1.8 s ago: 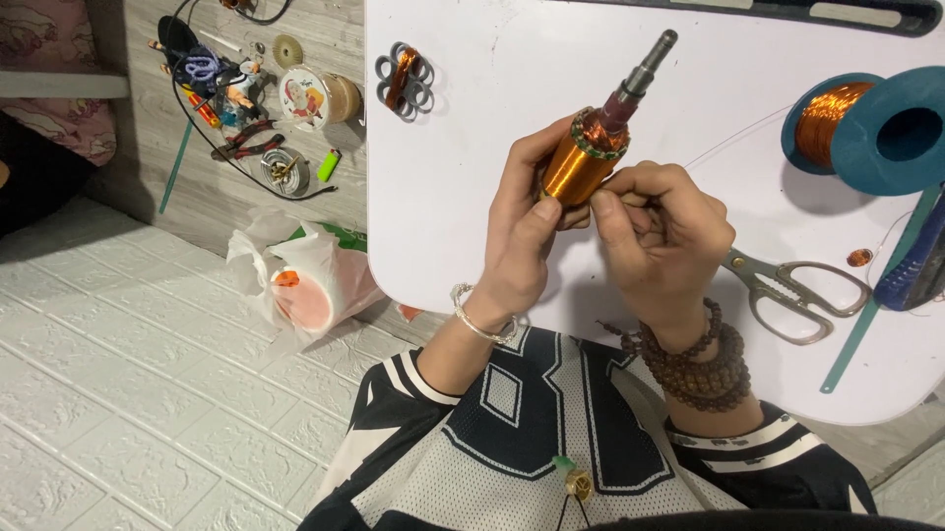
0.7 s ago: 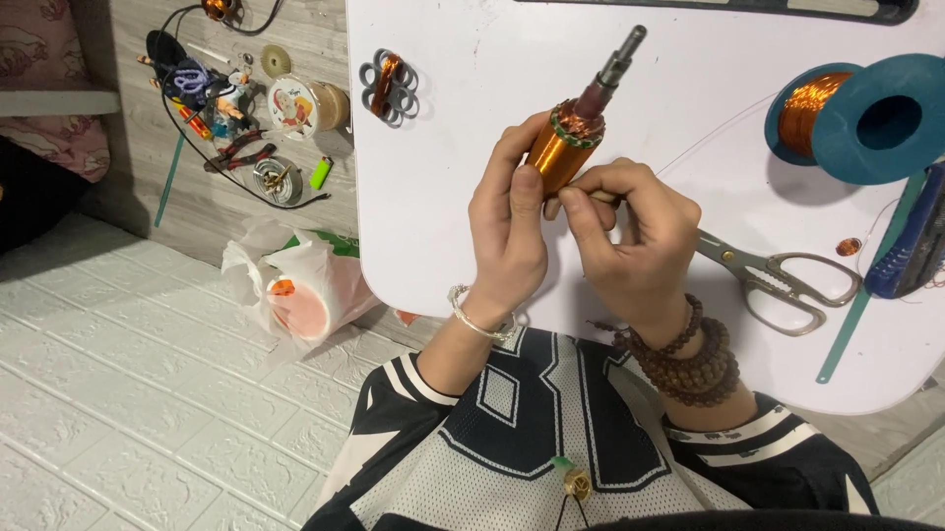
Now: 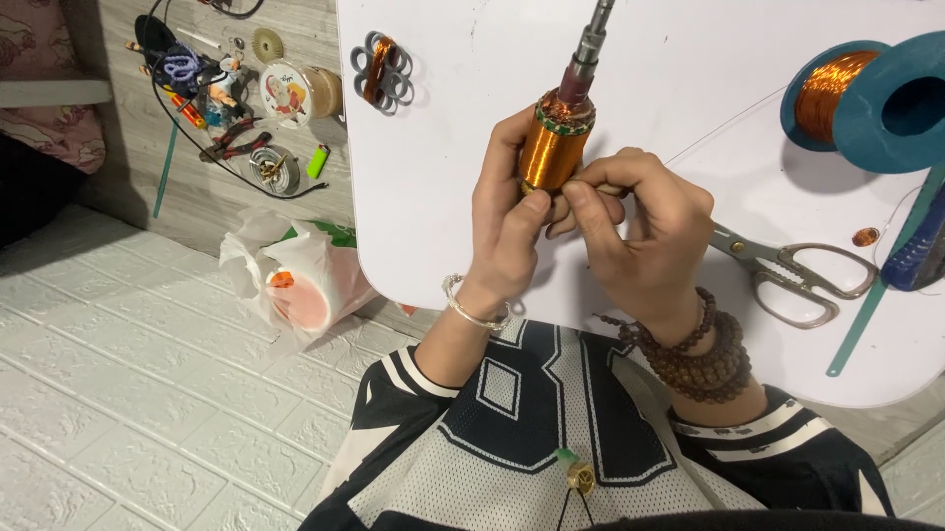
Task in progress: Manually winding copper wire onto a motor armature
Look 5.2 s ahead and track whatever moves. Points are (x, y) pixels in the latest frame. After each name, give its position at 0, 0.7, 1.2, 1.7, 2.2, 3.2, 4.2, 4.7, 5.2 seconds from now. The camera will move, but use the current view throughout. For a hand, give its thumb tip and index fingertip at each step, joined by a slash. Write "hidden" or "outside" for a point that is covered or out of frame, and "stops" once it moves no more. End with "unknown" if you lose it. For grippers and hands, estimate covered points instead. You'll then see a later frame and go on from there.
left hand: (536, 195)/(544, 112) (543, 177)/(563, 120) (524, 164)/(544, 109) (532, 160)/(543, 104) (539, 160)/(564, 115) (539, 153)/(548, 114) (508, 144)/(551, 116) (551, 173)/(545, 99) (550, 174)/(550, 104)

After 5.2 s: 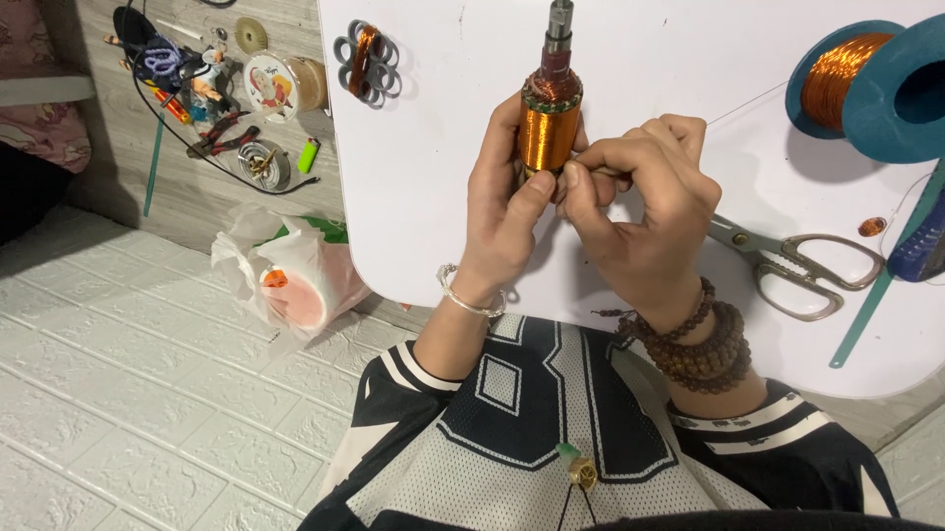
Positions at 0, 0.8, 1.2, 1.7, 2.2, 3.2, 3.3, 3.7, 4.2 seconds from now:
left hand: (548, 172)/(547, 96) (548, 174)/(551, 98) (539, 152)/(561, 94) (534, 142)/(552, 81) (543, 135)/(574, 78) (552, 170)/(549, 88) (554, 166)/(553, 89) (554, 164)/(558, 90) (562, 170)/(576, 85)
right hand: (574, 160)/(579, 172) (575, 165)/(582, 178) (576, 166)/(580, 173) (580, 154)/(582, 169) (595, 143)/(595, 155) (589, 148)/(591, 161) (586, 152)/(588, 163) (588, 153)/(593, 163) (586, 159)/(592, 174)

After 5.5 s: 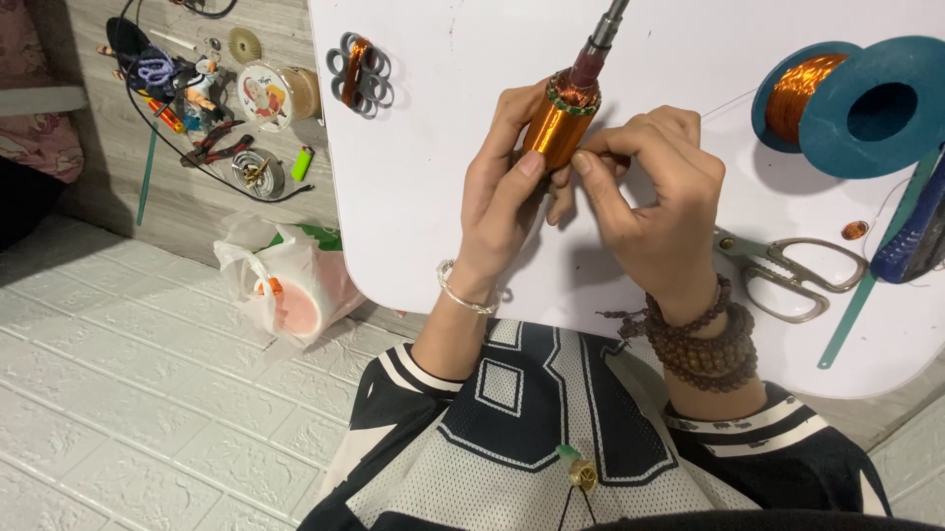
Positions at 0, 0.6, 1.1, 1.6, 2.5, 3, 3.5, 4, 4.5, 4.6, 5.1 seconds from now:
copper-wound motor armature: (563, 118) (555, 110) (555, 115) (563, 109) (548, 111) (545, 114) (549, 126) (547, 129) (548, 130) (548, 133) (520, 120)
left hand: (540, 156)/(554, 88) (526, 153)/(547, 87) (534, 151)/(543, 91) (543, 143)/(542, 79) (552, 145)/(552, 99) (549, 149)/(545, 108) (547, 162)/(552, 108) (544, 164)/(552, 110) (550, 176)/(555, 112) (563, 174)/(555, 113) (536, 157)/(528, 100)
right hand: (582, 148)/(590, 160) (575, 143)/(582, 154) (568, 144)/(577, 152) (567, 142)/(580, 159) (568, 144)/(575, 157) (566, 150)/(578, 158) (583, 155)/(589, 155) (589, 147)/(596, 145) (594, 145)/(598, 150) (596, 147)/(598, 149) (807, 145)/(836, 126)

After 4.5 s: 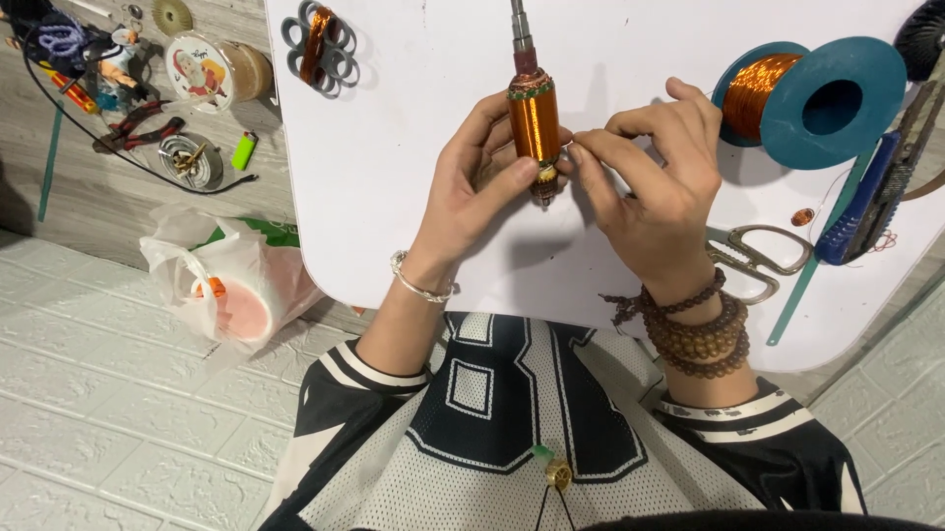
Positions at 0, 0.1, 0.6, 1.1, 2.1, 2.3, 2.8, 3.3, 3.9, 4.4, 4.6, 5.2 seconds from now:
copper-wound motor armature: (533, 117) (531, 120) (503, 104) (266, 170) (495, 187) (519, 192) (533, 195) (531, 198) (540, 204) (533, 198) (531, 198) (537, 191)
left hand: (537, 164)/(538, 98) (548, 162)/(538, 100) (522, 144)/(511, 84) (288, 211)/(287, 154) (494, 234)/(482, 127) (492, 254)/(516, 128) (514, 252)/(524, 132) (533, 256)/(527, 140) (512, 264)/(547, 139) (526, 258)/(532, 139) (534, 260)/(526, 138) (490, 216)/(512, 143)
right hand: (578, 133)/(582, 138) (580, 135)/(582, 138) (792, 135)/(808, 118) (818, 80)/(822, 94) (518, 236)/(523, 241) (543, 234)/(550, 239) (555, 240)/(560, 250) (556, 239)/(559, 246) (568, 229)/(571, 235) (561, 229)/(567, 235) (561, 226)/(567, 234) (545, 227)/(553, 236)

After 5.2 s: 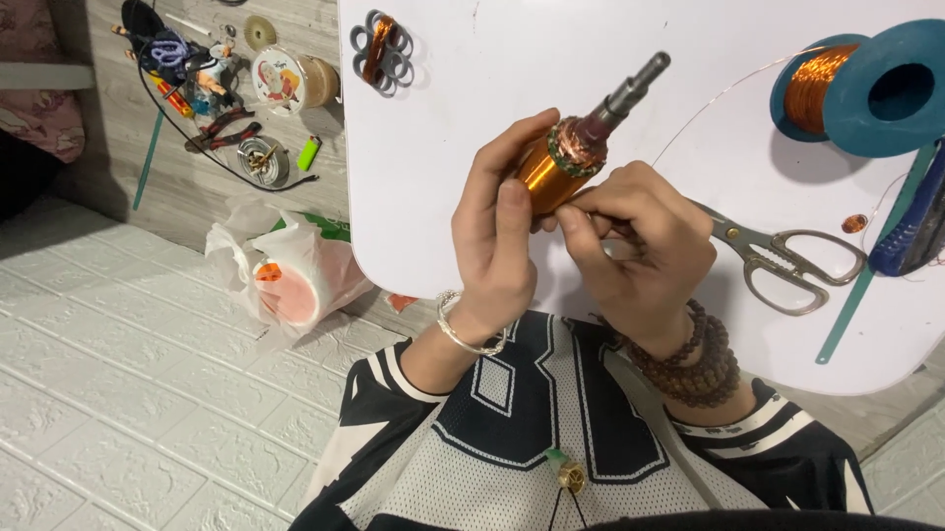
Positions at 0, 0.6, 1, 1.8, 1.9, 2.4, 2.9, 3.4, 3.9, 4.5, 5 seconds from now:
left hand: (516, 184)/(541, 123) (535, 208)/(546, 120) (540, 218)/(551, 125) (537, 227)/(545, 138) (539, 228)/(547, 138) (557, 221)/(552, 134) (536, 187)/(550, 123) (549, 200)/(560, 123) (542, 205)/(558, 129) (574, 210)/(558, 134) (553, 199)/(559, 135)
right hand: (568, 202)/(576, 211) (577, 195)/(585, 203) (575, 203)/(583, 209) (570, 214)/(578, 221) (571, 213)/(579, 221) (570, 210)/(585, 214) (579, 195)/(585, 204) (596, 193)/(599, 203) (596, 195)/(595, 207) (586, 207)/(588, 218) (595, 191)/(593, 205)

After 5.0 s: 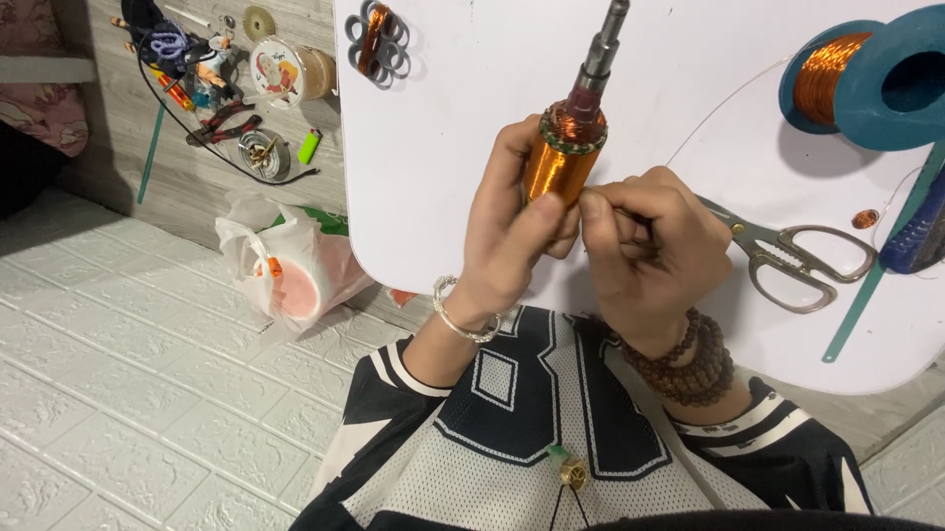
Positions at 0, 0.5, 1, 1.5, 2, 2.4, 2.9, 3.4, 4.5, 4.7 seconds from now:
left hand: (556, 198)/(563, 131) (534, 178)/(558, 111) (547, 214)/(563, 125) (569, 223)/(568, 128) (542, 189)/(562, 119) (550, 200)/(565, 117) (559, 207)/(567, 126) (558, 190)/(572, 124) (555, 201)/(559, 118) (553, 201)/(557, 118)

